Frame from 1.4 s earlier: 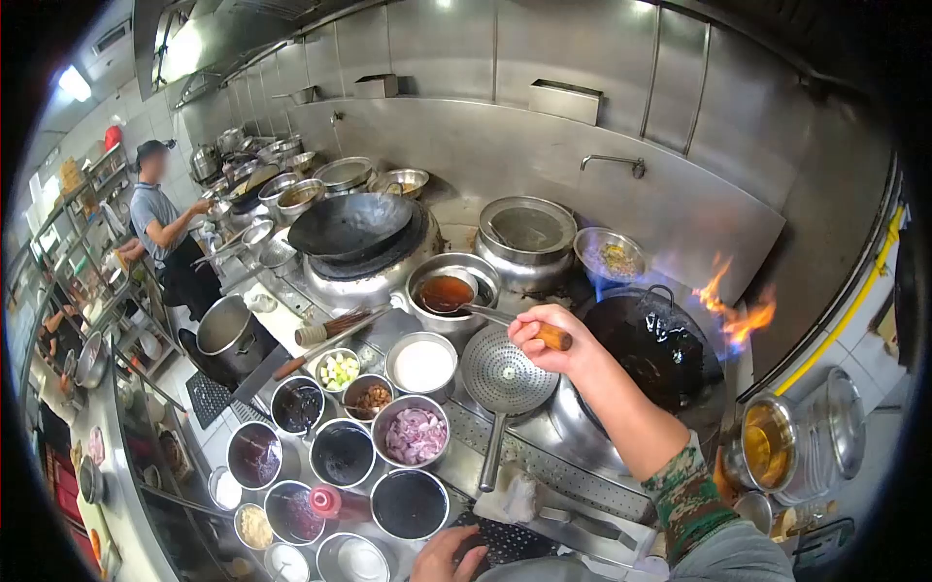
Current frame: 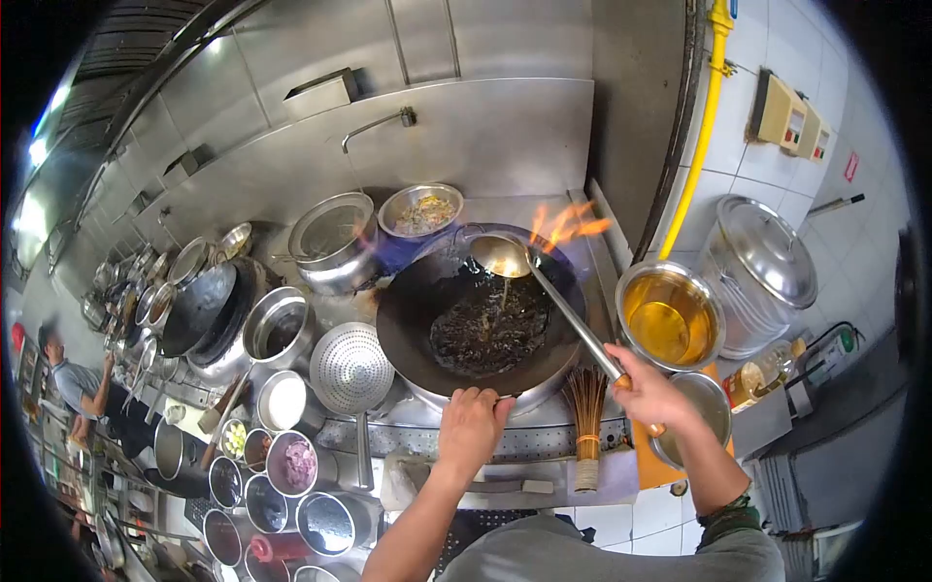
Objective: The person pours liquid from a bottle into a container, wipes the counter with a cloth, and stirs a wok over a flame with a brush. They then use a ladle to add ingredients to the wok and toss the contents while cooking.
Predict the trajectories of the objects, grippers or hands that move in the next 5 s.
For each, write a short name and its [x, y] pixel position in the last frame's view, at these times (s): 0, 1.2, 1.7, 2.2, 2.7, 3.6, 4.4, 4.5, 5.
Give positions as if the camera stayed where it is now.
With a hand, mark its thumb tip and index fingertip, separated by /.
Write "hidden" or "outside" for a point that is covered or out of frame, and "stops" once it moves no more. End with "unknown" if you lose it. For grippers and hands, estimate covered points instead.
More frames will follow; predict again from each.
long steel ladle with wooden handle: [569, 317] [201, 374] [204, 361] [482, 326] [545, 326] [217, 336] [306, 219] [350, 198] [599, 209]
left hand: [511, 401]/[496, 405] [348, 574]/[338, 557] [358, 556]/[347, 539] [480, 430]/[468, 407] [505, 399]/[490, 398] [330, 575]/[314, 563] [323, 568]/[311, 558] [330, 566]/[320, 554] [424, 499]/[408, 471]
right hand: [616, 395]/[611, 354] [293, 348]/[296, 352] [363, 322]/[364, 332] [558, 348]/[551, 327] [602, 401]/[596, 361] [328, 345]/[321, 313] [370, 199]/[373, 203] [401, 182]/[405, 187] [600, 223]/[603, 227]

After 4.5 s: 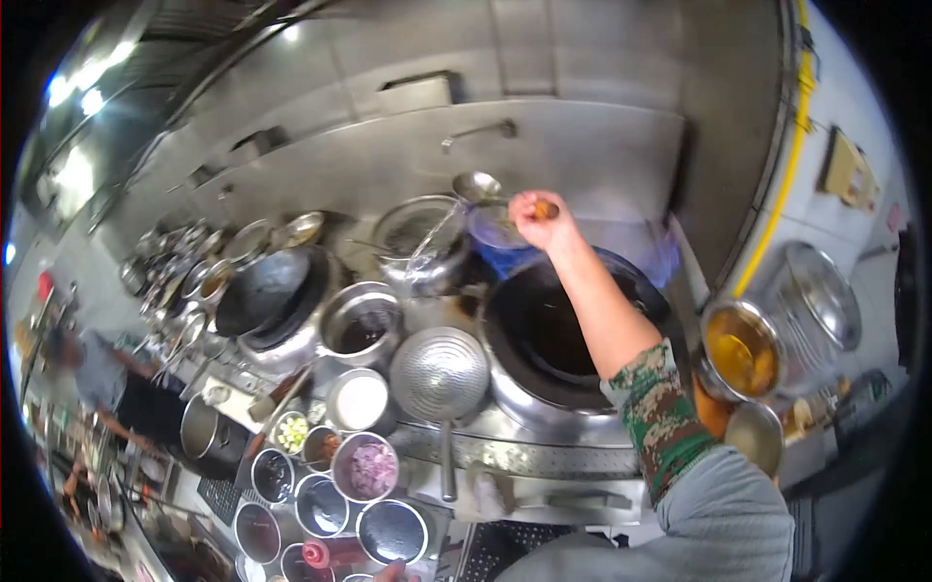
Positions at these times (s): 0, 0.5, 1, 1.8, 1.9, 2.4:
long steel ladle with wooden handle: [504, 199] [708, 245] [778, 319] [756, 338] [758, 339] outside
left hand: [410, 580]/[399, 566] [540, 511]/[530, 483] [623, 413]/[610, 411] [621, 414]/[608, 411] [627, 419]/[613, 402] unknown
right hand: [532, 193]/[535, 198] [694, 257]/[697, 262] [786, 386]/[780, 353] [779, 406]/[778, 370] [779, 395]/[780, 361] [580, 562]/[557, 549]

